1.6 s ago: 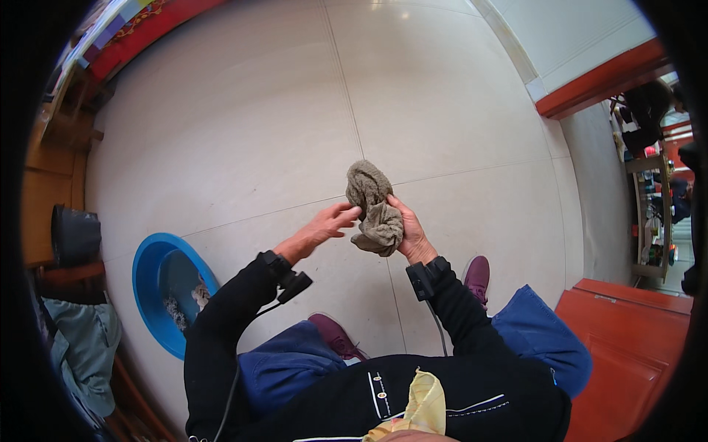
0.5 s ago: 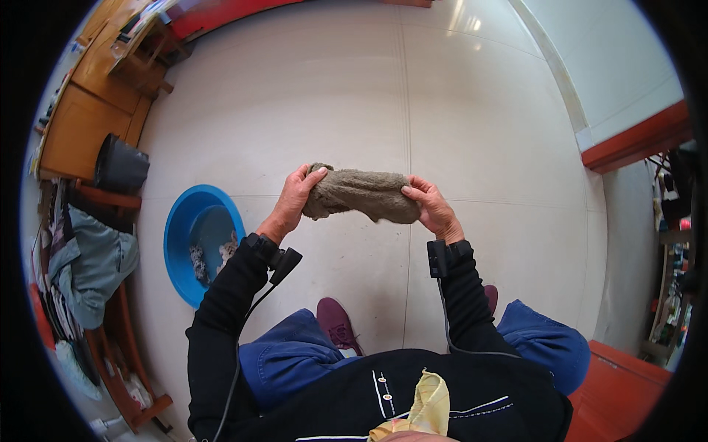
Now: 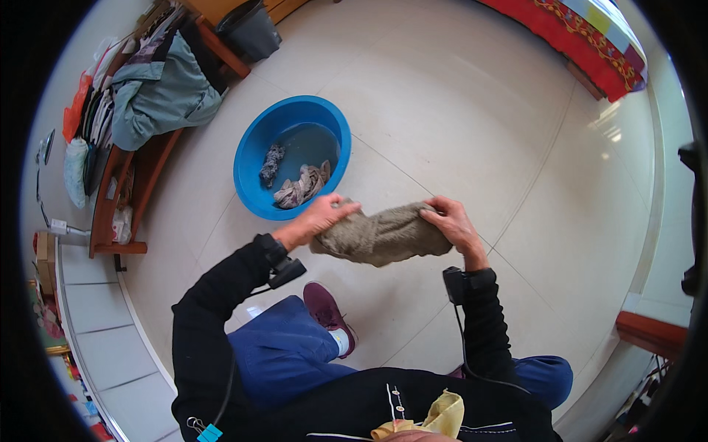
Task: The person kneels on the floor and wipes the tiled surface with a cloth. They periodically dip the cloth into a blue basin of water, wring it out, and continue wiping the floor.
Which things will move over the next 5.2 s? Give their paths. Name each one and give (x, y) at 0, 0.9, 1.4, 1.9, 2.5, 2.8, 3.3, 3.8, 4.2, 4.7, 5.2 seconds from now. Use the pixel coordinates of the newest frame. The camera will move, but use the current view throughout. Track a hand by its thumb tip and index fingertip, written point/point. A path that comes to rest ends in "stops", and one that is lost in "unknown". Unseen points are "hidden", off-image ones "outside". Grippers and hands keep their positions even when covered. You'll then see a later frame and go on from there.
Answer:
brown-grey cleaning cloth: (382, 234) (319, 153) (345, 187) (345, 208) (343, 208) (339, 192) (336, 190) (337, 194) (337, 190) (333, 193) (303, 185)
blue plastic basin: (292, 157) (297, 164) (318, 197) stops
small blue-grey fuzzy rag: (271, 165) (271, 165) (271, 165) (271, 165) (271, 165) (271, 165) (283, 216) (265, 206) (296, 205) stops
left hand: (358, 204)/(351, 208) (313, 220)/(317, 199) (323, 212)/(325, 197) (319, 213)/(323, 209) (331, 206)/(335, 192) (323, 181)/(312, 158) (307, 219)/(300, 207) (278, 215)/(274, 200) (318, 232)/(322, 217) (302, 190)/(308, 181) (300, 163)/(309, 171)
right hand: (422, 211)/(420, 206) (337, 205)/(345, 208) (353, 239)/(357, 238) (354, 226)/(352, 222) (354, 220)/(351, 209) (357, 199)/(363, 183) (359, 195)/(363, 182) (362, 196)/(367, 183) (361, 198)/(364, 173) (357, 200)/(353, 180) (296, 191)/(300, 181)

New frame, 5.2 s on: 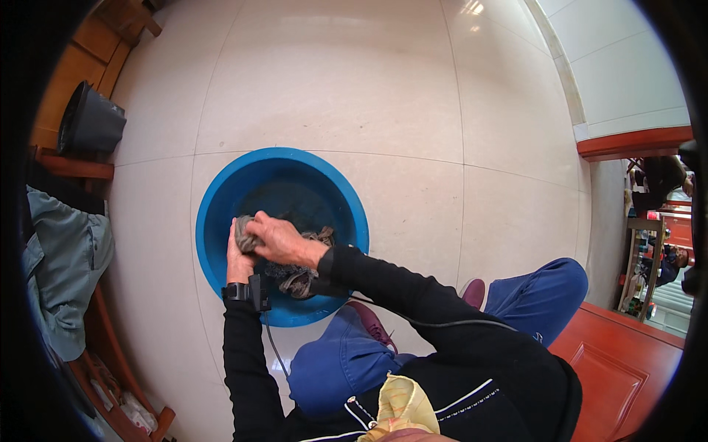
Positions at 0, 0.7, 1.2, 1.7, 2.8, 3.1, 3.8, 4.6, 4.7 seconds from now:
brown-grey cleaning cloth: (248, 234) (257, 228) (266, 228) (258, 227) (267, 233) (263, 223) (266, 229) (260, 220) (260, 220)
left hand: (230, 217)/(244, 217) (241, 227)/(250, 228) (249, 226)/(254, 221) (245, 232)/(257, 222) (249, 223)/(256, 221) (236, 237)/(235, 239) (244, 227)/(251, 225) (237, 235)/(233, 231) (237, 234)/(232, 230)
right hand: (255, 247)/(251, 234) (267, 231)/(266, 218) (259, 197)/(261, 190) (246, 255)/(239, 244) (254, 209)/(260, 195) (283, 206)/(279, 193) (271, 197)/(273, 187) (276, 226)/(272, 213) (275, 224)/(271, 215)

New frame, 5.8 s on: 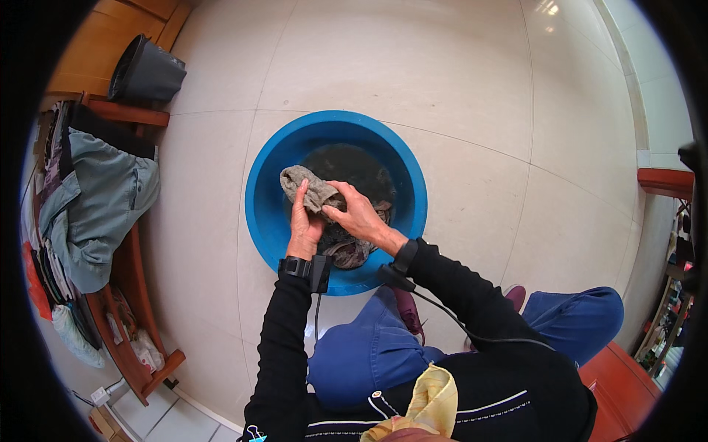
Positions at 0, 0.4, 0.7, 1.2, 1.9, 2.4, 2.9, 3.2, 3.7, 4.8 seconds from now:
brown-grey cleaning cloth: (311, 189) (307, 192) (309, 191) (318, 206) (330, 204) (333, 214) (329, 190) (330, 212) (339, 213) (318, 206)
left hand: (303, 182)/(313, 177) (313, 187)/(320, 184) (315, 191)/(321, 183) (321, 206)/(335, 199) (354, 217)/(350, 209) (333, 211)/(350, 215) (345, 201)/(327, 193) (325, 202)/(348, 207) (351, 216)/(353, 210) (293, 194)/(304, 190)
right hand: (325, 207)/(328, 183) (335, 210)/(327, 193) (340, 202)/(339, 191) (334, 185)/(333, 179) (324, 198)/(331, 189) (324, 189)/(316, 189) (322, 183)/(321, 178) (328, 181)/(317, 171) (319, 185)/(315, 188) (321, 185)/(316, 176)

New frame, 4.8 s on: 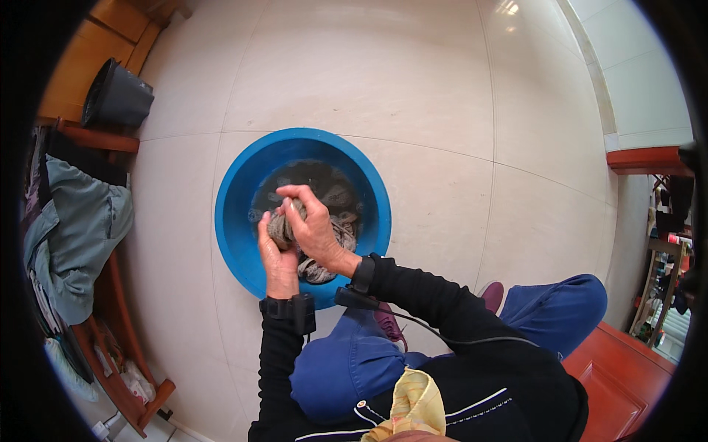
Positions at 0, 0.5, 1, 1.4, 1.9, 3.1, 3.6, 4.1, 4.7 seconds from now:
brown-grey cleaning cloth: (285, 223) (300, 242) (295, 240) (281, 231) (282, 229) (302, 251) (319, 266) (332, 268) (332, 265)
left hand: (261, 214)/(271, 209) (301, 229)/(301, 219) (280, 219)/(276, 205) (258, 218)/(267, 213) (245, 214)/(262, 219) (343, 272)/(350, 270) (370, 303)/(363, 292) (363, 294)/(374, 288) (363, 291)/(372, 286)
right hand: (286, 202)/(280, 194) (284, 222)/(278, 227) (291, 220)/(288, 224) (286, 235)/(283, 225) (287, 199)/(280, 195) (275, 235)/(279, 252) (277, 252)/(281, 269) (285, 254)/(295, 268) (291, 242)/(297, 258)

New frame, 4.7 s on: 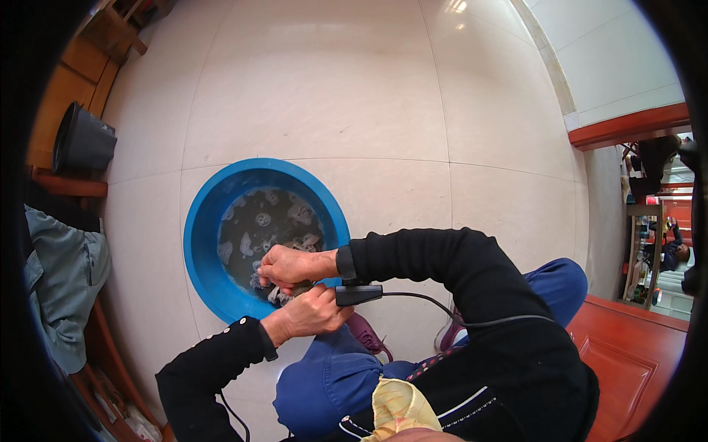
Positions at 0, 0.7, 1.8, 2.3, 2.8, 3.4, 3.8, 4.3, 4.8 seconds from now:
brown-grey cleaning cloth: (302, 288) (262, 254) (290, 292) (299, 301) (247, 283) (266, 236) (337, 168) (413, 138) (445, 113)
left hand: (336, 309)/(344, 304) (241, 246)/(227, 232) (349, 323)/(323, 315) (351, 325)/(324, 322) (209, 271)/(225, 279) (257, 229)/(250, 209) (309, 175)/(310, 164) (336, 156)/(346, 143) (413, 152)/(387, 124)
right hand: (259, 271)/(268, 286) (259, 242)/(259, 246) (249, 280)/(258, 299) (255, 285)/(270, 302) (259, 257)/(261, 251) (283, 240)/(282, 233) (371, 145)/(368, 156) (500, 74)/(471, 84) (466, 73)/(443, 82)

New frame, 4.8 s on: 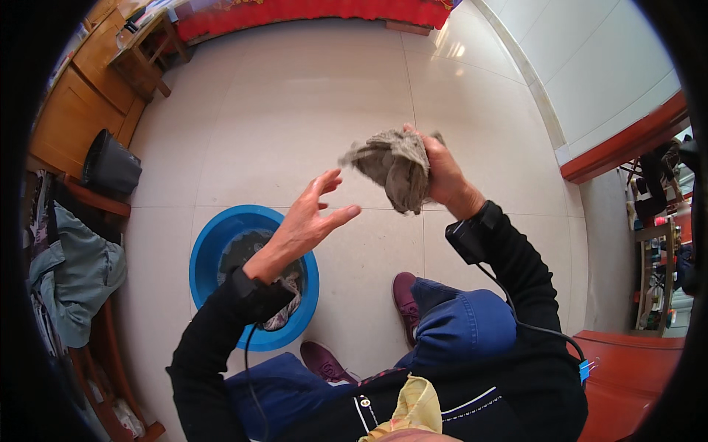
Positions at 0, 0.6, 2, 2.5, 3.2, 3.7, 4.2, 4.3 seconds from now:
brown-grey cleaning cloth: (393, 166) (368, 192) (401, 181) (405, 175) (354, 193) (324, 214) (327, 223) (351, 213)
left hand: (354, 202)/(342, 179) (343, 158)/(347, 161) (353, 195)/(342, 191) (329, 267)/(316, 259) (334, 273)/(323, 266) (340, 281)/(333, 280) (356, 294)/(344, 291) (357, 295)/(343, 290)
right hand: (410, 127)/(389, 139) (407, 185)/(396, 178) (442, 165)/(447, 155) (397, 170)/(414, 152) (361, 209)/(346, 193) (335, 225)/(318, 213) (335, 232)/(320, 214) (346, 215)/(334, 197)

